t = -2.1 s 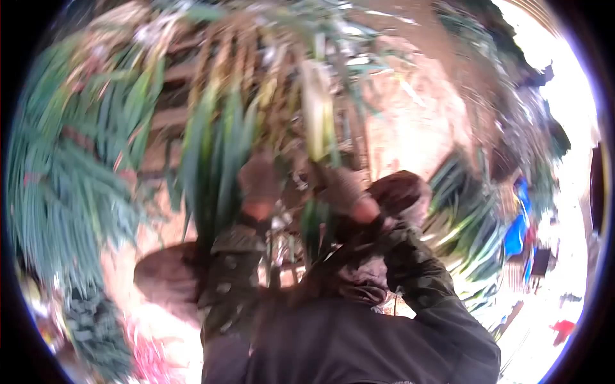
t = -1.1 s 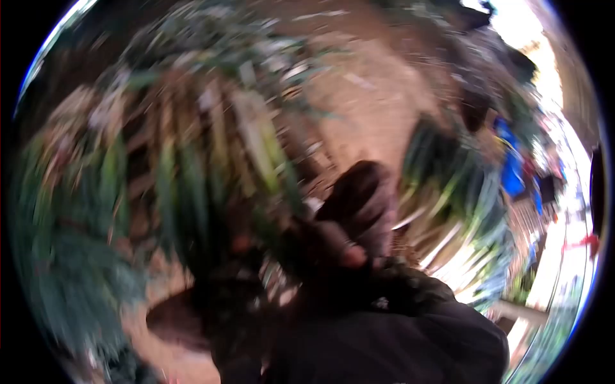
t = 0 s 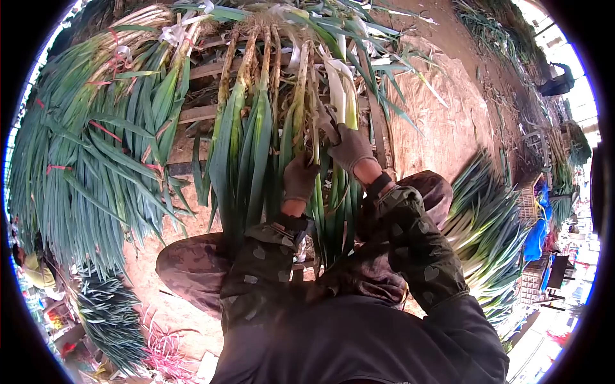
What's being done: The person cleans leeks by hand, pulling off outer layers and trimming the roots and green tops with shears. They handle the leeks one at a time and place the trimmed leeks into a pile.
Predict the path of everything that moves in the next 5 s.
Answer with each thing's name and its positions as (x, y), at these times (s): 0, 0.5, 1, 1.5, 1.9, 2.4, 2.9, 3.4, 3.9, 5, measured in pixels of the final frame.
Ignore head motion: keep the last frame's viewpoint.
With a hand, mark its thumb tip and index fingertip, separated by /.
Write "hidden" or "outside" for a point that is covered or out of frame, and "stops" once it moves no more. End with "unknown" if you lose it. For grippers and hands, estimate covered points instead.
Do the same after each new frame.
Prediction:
hand-held trimming tool: (327, 125) (329, 125) (323, 189) (319, 133) (317, 89) (323, 81) (311, 144) (318, 154) (324, 180) (308, 149)
medium leek: (298, 125) (298, 130) (297, 140) (300, 125) (301, 114) (306, 122) (317, 128) stops
thin leek: (275, 130) (275, 130) (275, 130) (275, 130) (275, 130) (275, 130) (278, 114) (277, 108) (288, 140) (288, 139)
left hand: (318, 166)/(312, 157) (320, 167)/(314, 157) (291, 155)/(288, 147) (302, 146)/(296, 138) (306, 140)/(292, 127) (305, 137)/(292, 126) (284, 134)/(278, 125) (281, 118)/(275, 107) (291, 144)/(282, 138) (287, 140)/(277, 140)
right hand: (333, 144)/(340, 137) (335, 143)/(341, 134) (333, 206)/(336, 194) (321, 150)/(331, 139) (320, 106)/(327, 99) (324, 99)/(331, 93) (323, 167)/(323, 151) (330, 184)/(327, 162) (336, 207)/(337, 191) (321, 173)/(325, 157)

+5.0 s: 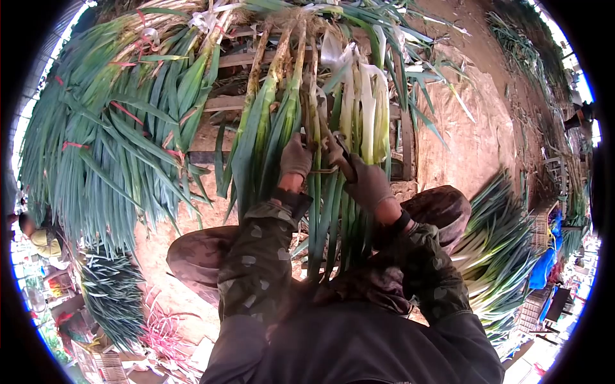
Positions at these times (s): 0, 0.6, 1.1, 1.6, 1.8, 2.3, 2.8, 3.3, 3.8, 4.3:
hand-held trimming tool: (336, 154) (328, 105) (330, 86) (320, 149) (313, 150) (312, 108) (310, 69) (310, 59) (334, 135) (324, 141)
thin leek: (315, 139) (316, 136) (317, 135) (322, 128) stops
straight slender leek: (293, 98) (293, 98) (293, 98) (293, 98) (291, 101) (291, 93) (291, 83) (289, 84) (315, 131) (296, 136)
left hand: (315, 141)/(304, 139) (314, 143)/(308, 138) (315, 146)/(311, 142) (295, 138)/(289, 129) (288, 135)/(283, 129) (295, 130)/(286, 122) (287, 128)/(285, 119) (291, 133)/(289, 124) (323, 161)/(323, 156) (283, 146)/(282, 143)
right hand: (347, 179)/(353, 163) (334, 121)/(340, 112) (333, 105)/(338, 97) (328, 172)/(331, 151) (321, 176)/(327, 157) (316, 130)/(325, 119) (313, 87)/(321, 79) (313, 76)/(319, 70) (344, 158)/(344, 136) (329, 164)/(331, 148)

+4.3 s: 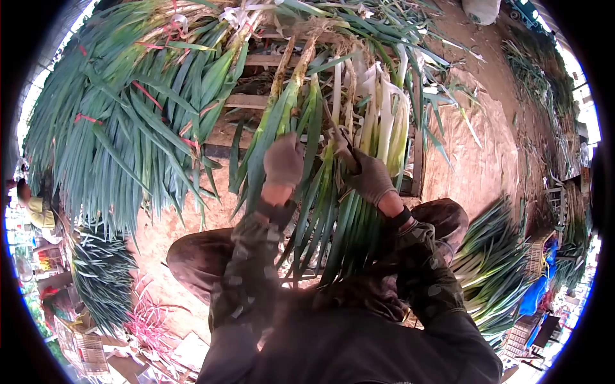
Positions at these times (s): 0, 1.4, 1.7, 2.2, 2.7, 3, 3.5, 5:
hand-held trimming tool: (344, 150) (335, 184) (335, 218) (334, 210) (329, 177) (326, 145) (325, 108) (303, 111)
leek with long dark leaves: (312, 106) (316, 152) (312, 156) (314, 159) (313, 157) (315, 154) (315, 149) (312, 145)
left hand: (303, 150)/(302, 147) (308, 182)/(304, 174) (315, 186)/(303, 173) (314, 190)/(299, 163) (314, 192)/(306, 159) (318, 194)/(308, 165) (318, 194)/(307, 161) (291, 128)/(279, 113)
right hand: (346, 172)/(349, 157) (339, 209)/(348, 192) (340, 236)/(347, 223) (341, 231)/(347, 215) (334, 197)/(344, 182) (335, 167)/(339, 149) (331, 127)/(337, 119) (301, 132)/(314, 118)

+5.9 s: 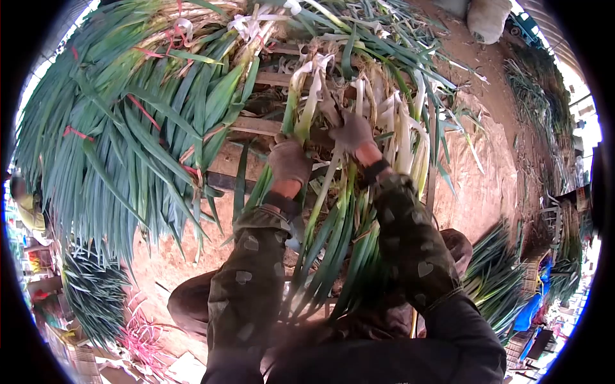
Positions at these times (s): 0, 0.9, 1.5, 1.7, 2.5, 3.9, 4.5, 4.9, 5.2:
hand-held trimming tool: (331, 110) (346, 218) (311, 208) (310, 211) (306, 216) (310, 98) (323, 150) (343, 214) (369, 216)
thick leek: (303, 128) (317, 173) (317, 173) (317, 173) (317, 173) (317, 173) (317, 173) (317, 173) (317, 182)
slender leek: (289, 115) (285, 136) (279, 149) (279, 147) (284, 157) (286, 168) (288, 170) (310, 204) (308, 208)
left hand: (307, 154)/(292, 140) (309, 185)/(299, 173) (275, 183)/(270, 175) (269, 173)/(262, 163) (282, 179)/(273, 170) (279, 190)/(277, 175) (277, 200)/(276, 186) (297, 235)/(298, 223) (311, 229)/(299, 206)
right hand: (332, 128)/(340, 121) (351, 241)/(354, 223) (317, 238)/(319, 209) (311, 239)/(313, 212) (312, 242)/(316, 218) (314, 113)/(321, 108) (327, 174)/(332, 164) (353, 243)/(356, 218) (367, 247)/(373, 225)

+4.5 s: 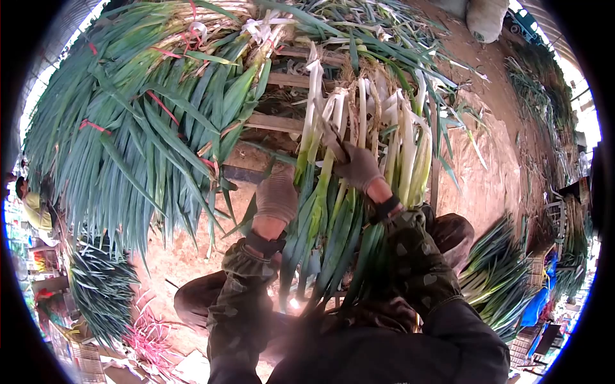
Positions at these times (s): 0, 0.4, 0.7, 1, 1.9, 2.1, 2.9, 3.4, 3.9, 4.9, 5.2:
hand-held trimming tool: (333, 141) (354, 198) (378, 199) (395, 179) (377, 259) (380, 247) (383, 227) (411, 207) (431, 218) (388, 278) (378, 232)
thick leek: (328, 165) (328, 165) (329, 172) (324, 171) (312, 193) (320, 190) (328, 188) (328, 180) (324, 187) (311, 176) (314, 173)
slender leek: (303, 158) (322, 189) (320, 194) (315, 180) (305, 195) (311, 194) (315, 185) (321, 187) (315, 190) (302, 178) (305, 176)
left hand: (293, 186)/(291, 173) (311, 220)/(312, 209) (323, 216)/(312, 194) (326, 198)/(309, 179) (316, 213)/(311, 199) (322, 213)/(318, 202) (326, 199)/(316, 191) (326, 204)/(317, 190) (326, 207)/(318, 194) (315, 190)/(304, 174) (316, 192)/(306, 176)
right hand: (338, 162)/(343, 155) (364, 226)/(366, 203) (377, 229)/(382, 209) (390, 210)/(395, 198) (385, 283)/(388, 264) (380, 277)/(383, 254) (387, 256)/(390, 235) (406, 237)/(410, 221) (423, 241)/(427, 227) (388, 307)/(392, 281) (380, 261)/(384, 240)

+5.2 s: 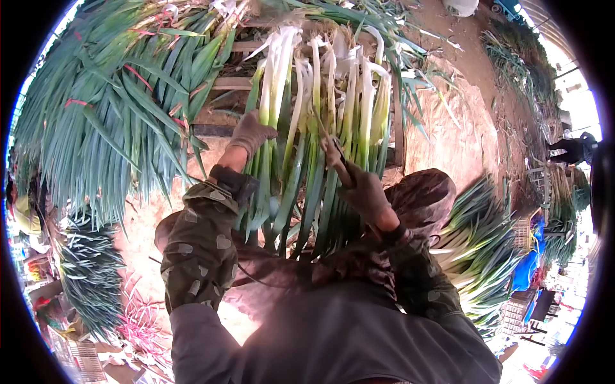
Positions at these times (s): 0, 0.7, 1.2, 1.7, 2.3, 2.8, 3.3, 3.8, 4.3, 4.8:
hand-held trimming tool: (335, 161) (310, 107) (325, 91) (356, 105) (345, 187) (346, 157) (353, 99) (375, 132) (344, 161) hidden
thick leek: (274, 119) (274, 116) (292, 116) (300, 112) (296, 119) stops
slender leek: (264, 119) (265, 119) (280, 117) (290, 114) (285, 116) (287, 118) (287, 116) (287, 116) (279, 118) (280, 120)
left hand: (274, 132)/(265, 121) (274, 134)/(265, 123) (291, 132)/(282, 121) (306, 130)/(299, 118) (300, 130)/(288, 123) (302, 131)/(292, 122) (302, 131)/(295, 122) (302, 133)/(295, 124) (294, 129)/(289, 124) (299, 136)/(291, 128)
right hand: (341, 190)/(343, 170) (317, 125)/(322, 116) (324, 111)/(332, 102) (358, 124)/(363, 117) (353, 214)/(357, 187) (352, 180)/(357, 170) (353, 117)/(361, 114) (373, 156)/(381, 146) (350, 197)/(350, 170) (314, 125)/(320, 122)

